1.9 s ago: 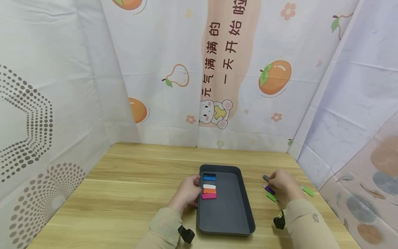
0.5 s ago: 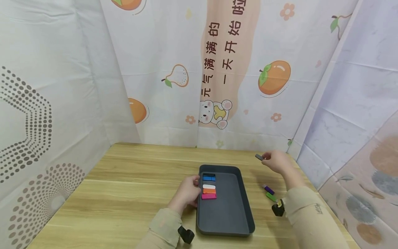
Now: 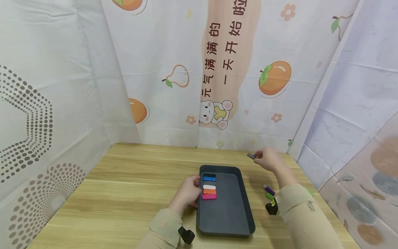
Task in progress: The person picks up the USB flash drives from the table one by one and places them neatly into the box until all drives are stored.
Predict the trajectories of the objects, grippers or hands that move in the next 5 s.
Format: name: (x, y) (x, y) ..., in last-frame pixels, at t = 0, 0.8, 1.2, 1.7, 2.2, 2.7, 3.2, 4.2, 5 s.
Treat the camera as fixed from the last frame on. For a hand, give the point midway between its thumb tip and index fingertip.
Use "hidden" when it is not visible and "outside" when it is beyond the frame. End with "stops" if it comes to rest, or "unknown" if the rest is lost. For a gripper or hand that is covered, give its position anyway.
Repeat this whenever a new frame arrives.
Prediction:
gray USB flash drive: (252, 156) (238, 159) (232, 162) (226, 166) (223, 170) (222, 174) stops
right hand: (254, 160) (240, 163) (234, 165) (227, 168) (225, 172) (224, 176) (224, 178) (222, 179) (225, 168)

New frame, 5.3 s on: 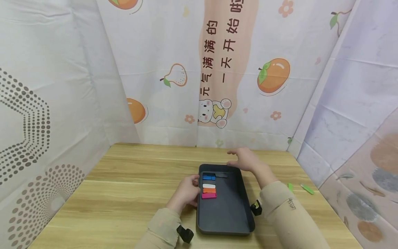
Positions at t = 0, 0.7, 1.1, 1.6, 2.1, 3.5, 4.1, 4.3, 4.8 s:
right hand: (227, 159) (241, 152) (249, 156) (256, 161) (264, 170) (270, 186) stops

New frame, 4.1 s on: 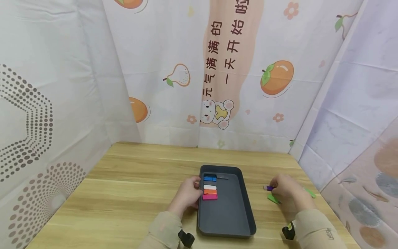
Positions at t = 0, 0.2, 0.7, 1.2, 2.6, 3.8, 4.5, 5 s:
purple USB flash drive: (269, 188) (269, 187) (269, 187) (269, 184) (271, 168) (259, 165) (247, 163) (240, 163)
right hand: (273, 192) (273, 192) (272, 191) (273, 189) (273, 173) (260, 169) (249, 167) (241, 167)

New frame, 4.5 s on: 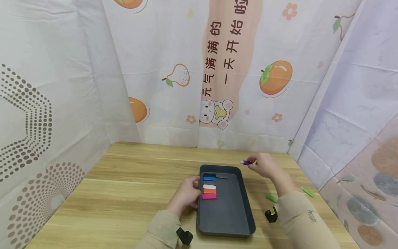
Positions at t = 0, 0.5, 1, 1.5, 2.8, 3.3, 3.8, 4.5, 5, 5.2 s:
purple USB flash drive: (246, 163) (239, 163) (234, 165) (227, 168) (222, 178) stops
right hand: (248, 166) (241, 167) (235, 168) (229, 172) (223, 180) (224, 182) (224, 182) (223, 181) (222, 176) (224, 173)

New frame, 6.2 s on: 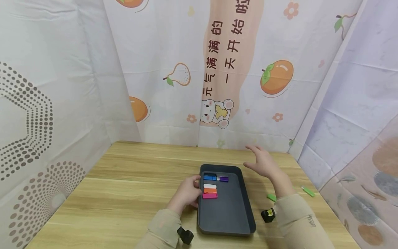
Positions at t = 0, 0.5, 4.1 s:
right hand: (245, 156) (260, 157) unknown

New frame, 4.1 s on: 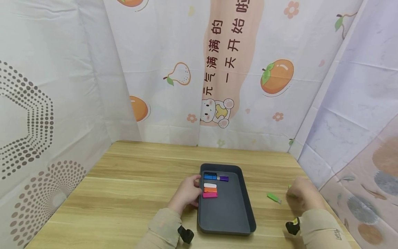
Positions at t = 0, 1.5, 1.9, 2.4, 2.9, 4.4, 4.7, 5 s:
green capped USB flash drive: hidden (284, 184) (283, 180) (280, 175) (277, 170) (258, 163) (252, 163) (246, 163)

